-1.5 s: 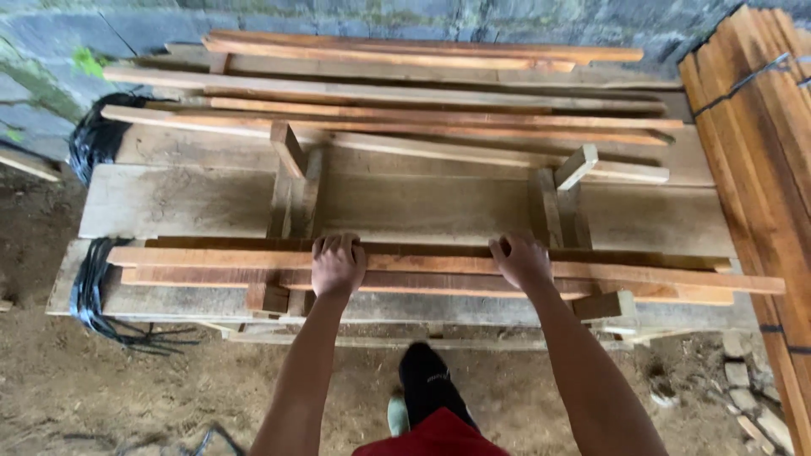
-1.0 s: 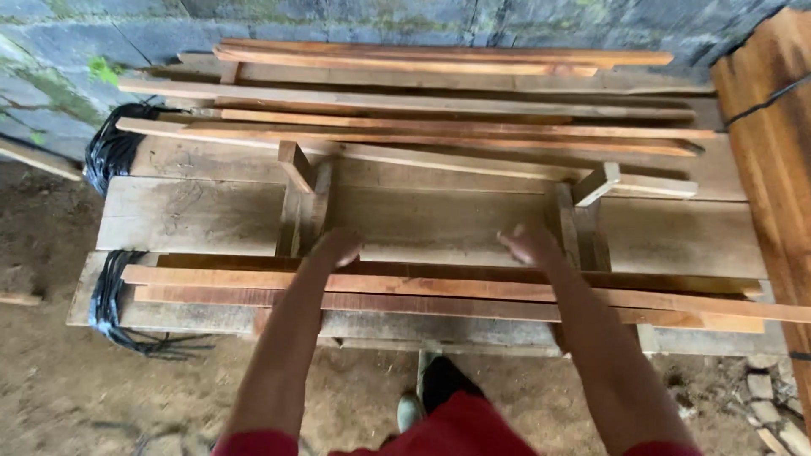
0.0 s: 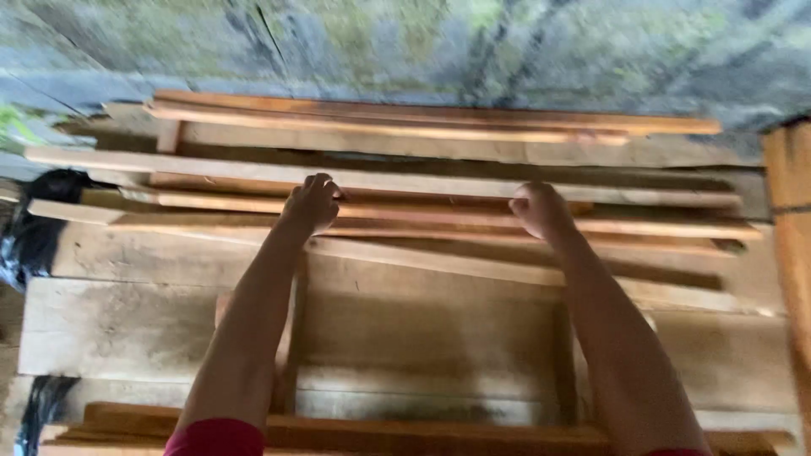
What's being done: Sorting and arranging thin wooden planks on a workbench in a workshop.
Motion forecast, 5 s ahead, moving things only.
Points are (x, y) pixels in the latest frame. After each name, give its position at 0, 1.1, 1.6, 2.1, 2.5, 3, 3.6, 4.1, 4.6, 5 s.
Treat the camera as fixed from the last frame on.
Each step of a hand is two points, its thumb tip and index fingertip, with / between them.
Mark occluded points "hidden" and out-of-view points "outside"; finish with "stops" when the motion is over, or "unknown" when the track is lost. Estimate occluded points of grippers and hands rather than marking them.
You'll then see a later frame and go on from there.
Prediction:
orange plank with dark patch: (433, 115) (417, 124) (429, 162) (432, 193) (451, 288) (444, 443) (445, 434) (443, 442) (451, 436) (445, 425)
short pinkish-brown plank: (387, 128) (376, 145) (386, 172) (395, 150) stops
left hand: (336, 203)/(335, 195) (356, 139)/(333, 122) (341, 173)/(333, 146) (329, 182)/(325, 171) (328, 269)/(297, 243) (351, 425)/(319, 393) (340, 401)/(327, 378) (347, 412)/(325, 392) (340, 408)/(321, 394) (336, 394)/(324, 385)
right hand: (517, 203)/(517, 202) (480, 147)/(501, 129) (491, 174)/(502, 154) (523, 189)/(530, 183) (515, 283)/(554, 259) (513, 414)/(530, 394) (520, 408)/(548, 404) (511, 421)/(540, 409) (518, 422)/(541, 411) (526, 411)/(543, 405)

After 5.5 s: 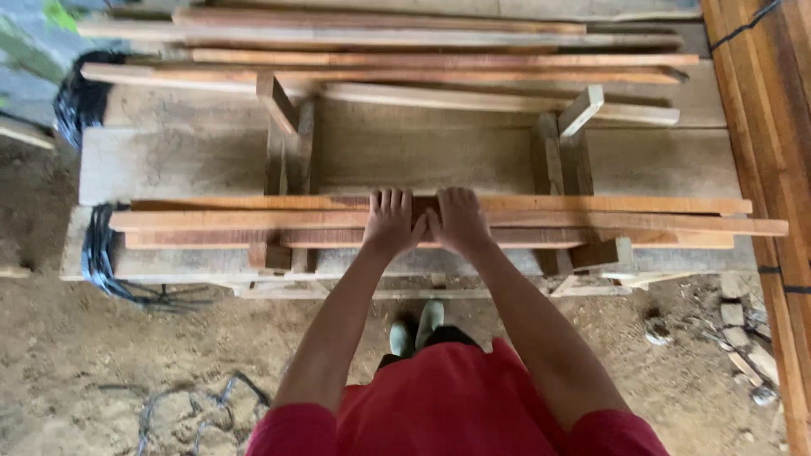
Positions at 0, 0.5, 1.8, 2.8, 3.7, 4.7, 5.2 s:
orange plank with dark patch: (437, 203) (444, 190) (440, 193) (445, 191) (444, 187) (442, 161) (442, 164)
left hand: (424, 220)/(406, 198) (343, 244)/(337, 181) (351, 249)/(340, 185) (425, 186)/(399, 191) (347, 168)/(319, 197) (367, 160)/(336, 175) (366, 165)/(339, 173)
right hand: (431, 212)/(441, 200) (502, 239)/(513, 177) (501, 213)/(514, 182) (474, 198)/(502, 197) (507, 180)/(543, 197) (495, 160)/(538, 175) (493, 162)/(523, 173)

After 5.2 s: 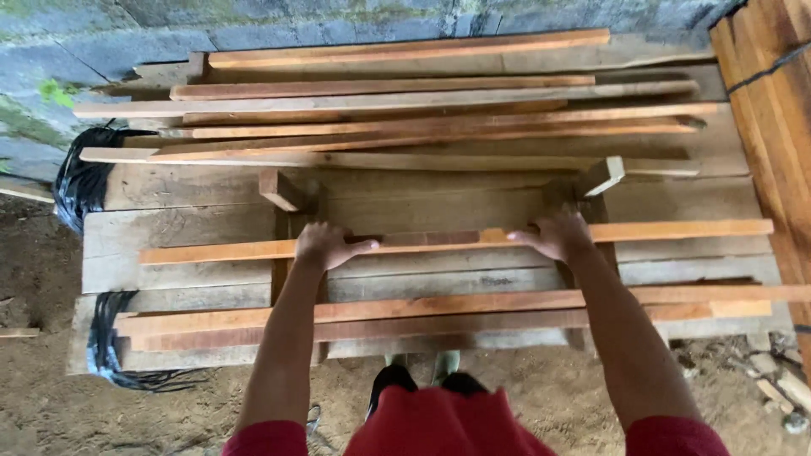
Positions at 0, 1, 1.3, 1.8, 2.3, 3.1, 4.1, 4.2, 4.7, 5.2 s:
orange plank with dark patch: (454, 238) (452, 239) (459, 238) (455, 209) (452, 210) (456, 207) (460, 213) stops
long pale orange plank: (466, 304) (466, 304) (466, 304) (466, 304) (466, 304) (466, 304) (470, 305) (469, 309) (475, 316) (474, 290)
left hand: (377, 250)/(349, 250) (363, 253)/(367, 229) (365, 254)/(368, 231) (367, 230)/(367, 210) (366, 230)/(366, 210) (353, 247)/(304, 218) (373, 284)/(355, 292) (383, 296)/(363, 300) (395, 313)/(360, 314) (385, 288)/(362, 294)
right hand: (508, 237)/(538, 241) (511, 249)/(517, 236) (518, 246)/(517, 231) (511, 222)/(512, 198) (510, 224)/(511, 192) (542, 220)/(586, 198) (498, 262)/(518, 282) (494, 275)/(517, 292) (499, 285)/(526, 306) (493, 259)/(516, 280)

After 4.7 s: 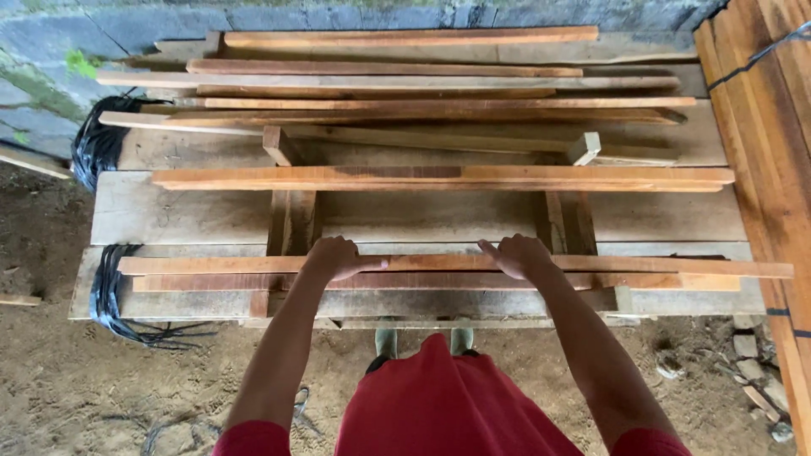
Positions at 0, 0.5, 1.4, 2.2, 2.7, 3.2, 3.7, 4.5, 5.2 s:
long pale orange plank: (454, 262) (455, 242) (452, 225) (453, 223) (451, 192) (457, 189) (444, 199) (455, 197) (432, 190)
left hand: (381, 266)/(349, 271) (374, 248)/(352, 254) (352, 239)/(342, 226) (345, 231)/(351, 221) (346, 191)/(348, 190) (415, 200)/(423, 163) (368, 211)/(355, 175) (419, 215)/(408, 164) (485, 206)/(479, 168)
right hand: (481, 246)/(507, 271) (477, 223)/(498, 246) (502, 236)/(517, 233) (507, 226)/(508, 217) (504, 194)/(500, 181) (443, 199)/(445, 163) (484, 203)/(494, 164) (484, 207)/(503, 174) (552, 207)/(544, 169)

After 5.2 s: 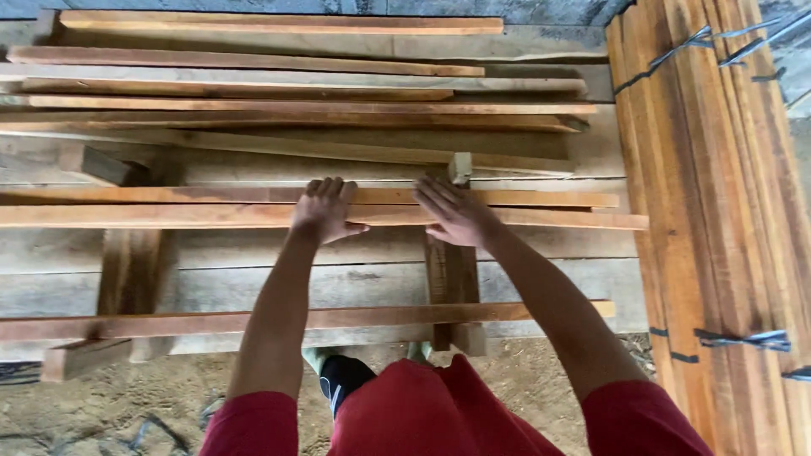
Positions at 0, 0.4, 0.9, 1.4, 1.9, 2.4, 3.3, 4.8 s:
orange plank with dark patch: (285, 195) (289, 193) (287, 194) (301, 196) (262, 203) (262, 203) (267, 203) (223, 206)
long pale orange plank: (291, 217) (296, 215) (292, 216) (307, 216) (297, 218) (338, 218) (313, 221) (252, 226)
left hand: (360, 229)/(352, 186) (363, 228)/(356, 186) (362, 227)/(355, 186) (362, 231)/(356, 186) (368, 230)/(354, 190) (304, 235)/(303, 186) (205, 231)/(181, 191) (46, 240)/(8, 188)
right hand: (429, 232)/(413, 194) (467, 225)/(484, 183) (468, 224)/(487, 190) (471, 224)/(483, 186) (409, 235)/(400, 199) (363, 231)/(386, 190) (361, 230)/(390, 196) (175, 232)/(194, 193)

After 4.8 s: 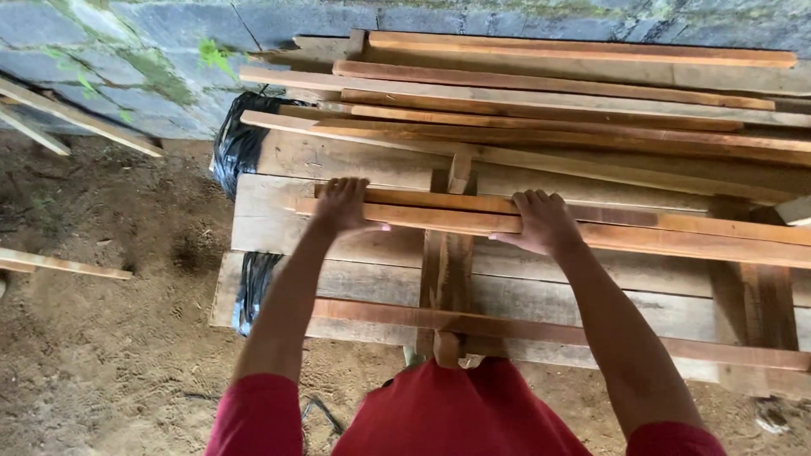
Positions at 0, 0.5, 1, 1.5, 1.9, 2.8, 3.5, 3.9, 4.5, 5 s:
long pale orange plank: (615, 238) (606, 241) (621, 236) (621, 238) (612, 240) (613, 236) (638, 249) stops
reddish-brown rough-sawn plank: (558, 333) (558, 333) (558, 333) (558, 333) (558, 333) (558, 333) (566, 327) (557, 317) (563, 288) (569, 293)
left hand: (389, 230)/(372, 183) (380, 230)/(363, 195) (415, 238)/(412, 199) (478, 241)/(499, 206) (494, 236)/(496, 197) (507, 240)/(514, 186) (509, 343)/(497, 308) (485, 317)/(482, 301) (482, 286)/(478, 273) (488, 296)/(505, 261)
right hand: (495, 236)/(517, 202) (496, 240)/(516, 207) (506, 244)/(516, 207) (505, 239)/(515, 205) (560, 244)/(563, 203) (671, 256)/(688, 207) (664, 362)/(668, 332) (669, 345)/(670, 324) (673, 314)/(675, 296) (672, 322)/(679, 281)

